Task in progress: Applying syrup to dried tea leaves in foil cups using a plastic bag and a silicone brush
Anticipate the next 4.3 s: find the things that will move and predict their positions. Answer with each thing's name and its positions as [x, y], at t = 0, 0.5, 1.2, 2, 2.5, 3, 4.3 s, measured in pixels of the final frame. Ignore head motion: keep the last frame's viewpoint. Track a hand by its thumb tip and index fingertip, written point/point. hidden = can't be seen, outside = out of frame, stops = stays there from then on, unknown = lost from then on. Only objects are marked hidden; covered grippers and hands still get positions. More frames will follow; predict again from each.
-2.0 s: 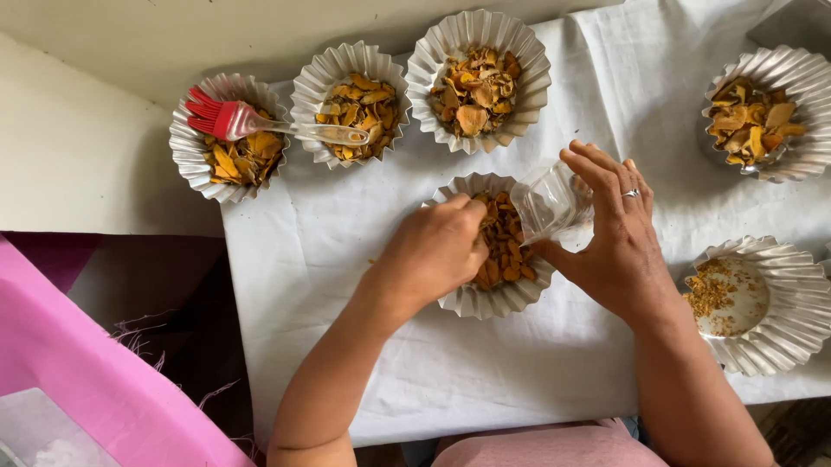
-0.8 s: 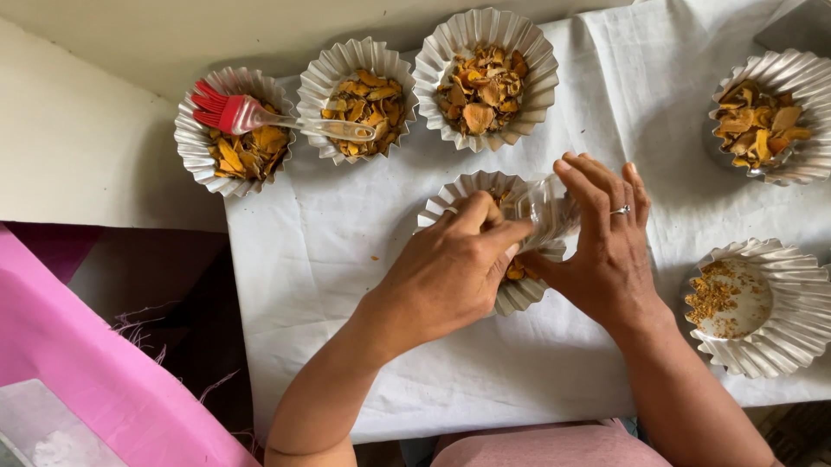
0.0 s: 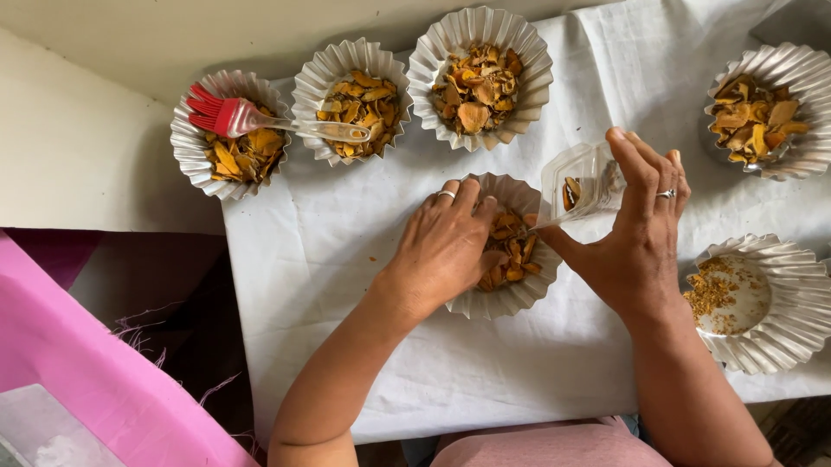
small clear plastic bag: [580, 185] [565, 189] [541, 212] [536, 214] [548, 215] [556, 219] [565, 195]
bunch of dried orange tea leaves: [510, 249] [506, 257] [481, 240] [493, 235] [512, 236] hidden [493, 240]
left hand: [497, 255]/[486, 206] [466, 239]/[486, 237] [496, 237]/[491, 230] [506, 211]/[510, 201] [552, 294]/[545, 231] [549, 291]/[556, 211] [497, 247]/[496, 222]
right hand: [540, 221]/[613, 143] [539, 227]/[593, 147] [516, 246]/[563, 171] [512, 256]/[552, 169] [523, 245]/[573, 174] [514, 257]/[571, 172] [533, 233]/[586, 158]

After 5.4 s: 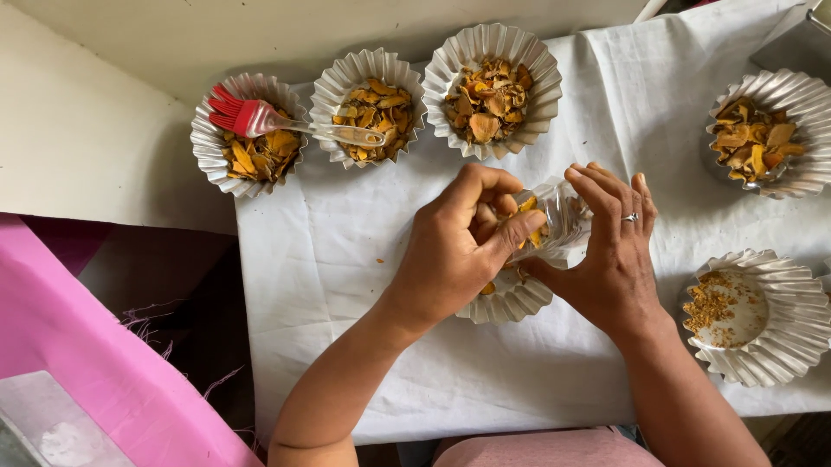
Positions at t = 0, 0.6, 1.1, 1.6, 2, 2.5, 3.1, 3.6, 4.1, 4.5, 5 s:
small clear plastic bag: [552, 221] [543, 230] [552, 229] [553, 234] [550, 236] [581, 225] [565, 254] [591, 217] [580, 219] [575, 218] [570, 220]
bunch of dried orange tea leaves: [522, 223] [521, 233] [526, 239] [534, 232] [535, 235] [580, 223] [584, 223] [588, 223] [580, 223] stops
left hand: [536, 221]/[518, 196] [444, 241]/[485, 199] [544, 254]/[543, 210] [548, 303]/[548, 236] [539, 313]/[540, 236] [528, 275]/[524, 221] [560, 294]/[563, 266] [476, 262]/[478, 211] [462, 245]/[488, 229] [460, 249]/[480, 241] [500, 260]/[491, 237]
right hand: [522, 258]/[573, 180] [506, 267]/[557, 189] [530, 253]/[573, 182] [516, 267]/[571, 192] [515, 265]/[573, 194] [532, 243]/[607, 175] [538, 256]/[570, 215] [531, 249]/[615, 176] [523, 251]/[604, 179] [522, 248]/[597, 178] [519, 251]/[584, 179]

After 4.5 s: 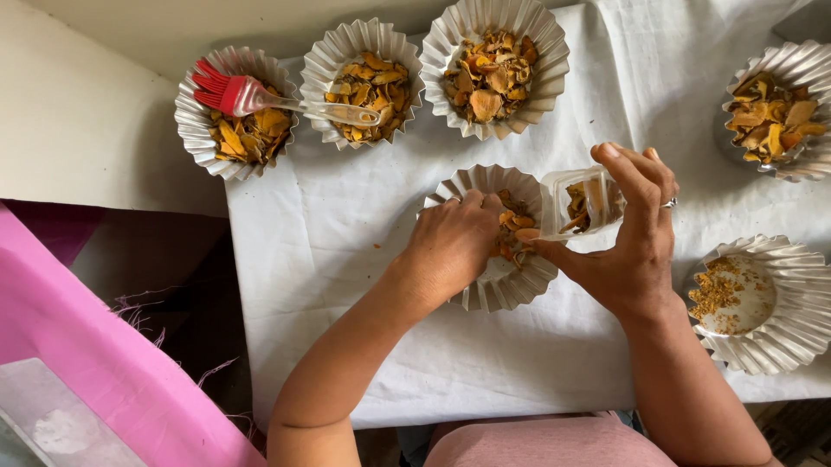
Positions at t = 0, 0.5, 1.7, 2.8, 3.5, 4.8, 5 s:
small clear plastic bag: [579, 204] [574, 205] [555, 221] [552, 235] [571, 219] [557, 212] [543, 230]
bunch of dried orange tea leaves: [579, 208] [578, 205] [553, 223] hidden [569, 222] [554, 216] [529, 237]
left hand: [458, 235]/[479, 226] [499, 248]/[490, 224] [558, 305]/[553, 234] [545, 248]/[524, 239] [530, 258]/[534, 210] [495, 246]/[497, 232] [519, 234]/[515, 221]
right hand: [522, 235]/[604, 160] [519, 238]/[589, 162] [512, 247]/[583, 175] [523, 241]/[571, 181] [525, 246]/[601, 159] [512, 247]/[583, 159] [503, 251]/[551, 178]

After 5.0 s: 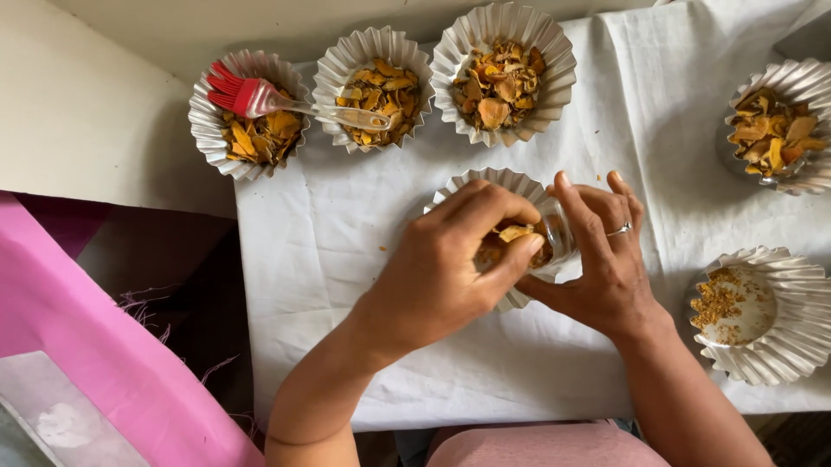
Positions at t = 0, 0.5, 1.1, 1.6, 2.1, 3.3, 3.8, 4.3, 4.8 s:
small clear plastic bag: [553, 236] [564, 236] [564, 238] [548, 192] [553, 193] [542, 197] [553, 197] [578, 196] [591, 218]
bunch of dried orange tea leaves: [539, 243] [557, 238] [561, 239] [552, 192] [560, 200] [551, 197] [564, 195] [586, 206] [589, 217]
left hand: [533, 237]/[530, 225] [542, 233]/[551, 222] [574, 330]/[561, 246] [503, 224]/[512, 199] [489, 214]/[511, 187] [528, 237]/[528, 183] [542, 253]/[558, 181] [538, 235]/[549, 201] [571, 273]/[582, 237]
right hand: [512, 257]/[563, 186] [522, 254]/[586, 177] [514, 268]/[603, 182] [655, 190]/[647, 168] [637, 192]/[615, 194] [615, 194]/[609, 202] [627, 183]/[622, 195] [646, 192]/[678, 127] [551, 264]/[622, 172]

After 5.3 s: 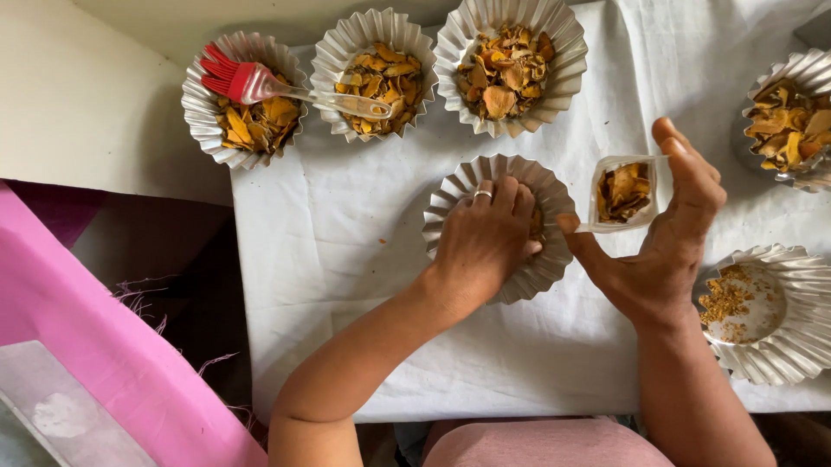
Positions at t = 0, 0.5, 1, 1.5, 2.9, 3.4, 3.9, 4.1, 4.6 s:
small clear plastic bag: [625, 192] [599, 195] [587, 200] [577, 213] [560, 223] [564, 216] [569, 213] [572, 208] [590, 198]
bunch of dried orange tea leaves: [623, 192] [598, 195] [586, 199] [568, 215] [557, 223] [560, 215] [565, 213] [569, 208] [586, 198]
left hand: [538, 245]/[519, 192] [475, 231]/[500, 209] [529, 235]/[518, 219] [562, 229]/[560, 203] [547, 279]/[536, 232] [493, 263]/[474, 235] [432, 260]/[458, 251] [439, 247]/[466, 247] [492, 234]/[520, 223]
right hand: [567, 214]/[673, 148] [556, 218]/[634, 155] [541, 227]/[623, 161] [541, 229]/[608, 172] [529, 247]/[587, 181] [526, 241]/[599, 177] [529, 240]/[605, 174] [533, 235]/[609, 168] [538, 226]/[634, 155]

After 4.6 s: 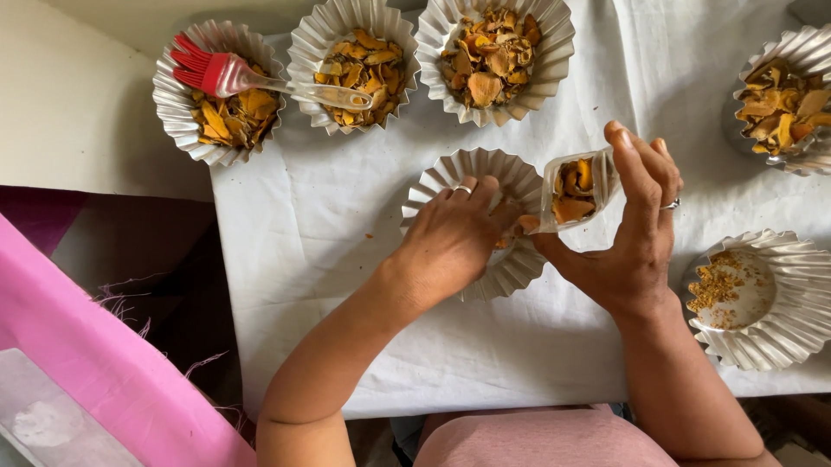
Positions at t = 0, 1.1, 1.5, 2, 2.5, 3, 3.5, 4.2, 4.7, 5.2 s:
small clear plastic bag: [576, 189] [568, 196] [563, 197] [554, 201] [566, 201] [614, 174] [594, 181] [578, 186] [561, 202] [570, 191]
bunch of dried orange tea leaves: [573, 189] [565, 196] [559, 197] [548, 206] [565, 201] [614, 175] [593, 183] [577, 188] [555, 211] [569, 193]
left hand: [480, 227]/[508, 215] [440, 226]/[469, 216] [455, 227]/[489, 211] [537, 228]/[550, 180] [561, 253]/[540, 220] [476, 241]/[482, 230] [444, 244]/[467, 230] [449, 231]/[468, 228] [551, 232]/[552, 193] [457, 245]/[478, 245]
right hand: [525, 218]/[620, 144] [524, 222]/[606, 149] [522, 224]/[593, 150] [520, 218]/[580, 156] [524, 229]/[606, 154] [553, 194]/[672, 126] [538, 205]/[641, 139] [528, 212]/[619, 141] [534, 220]/[581, 161] [518, 221]/[612, 145]

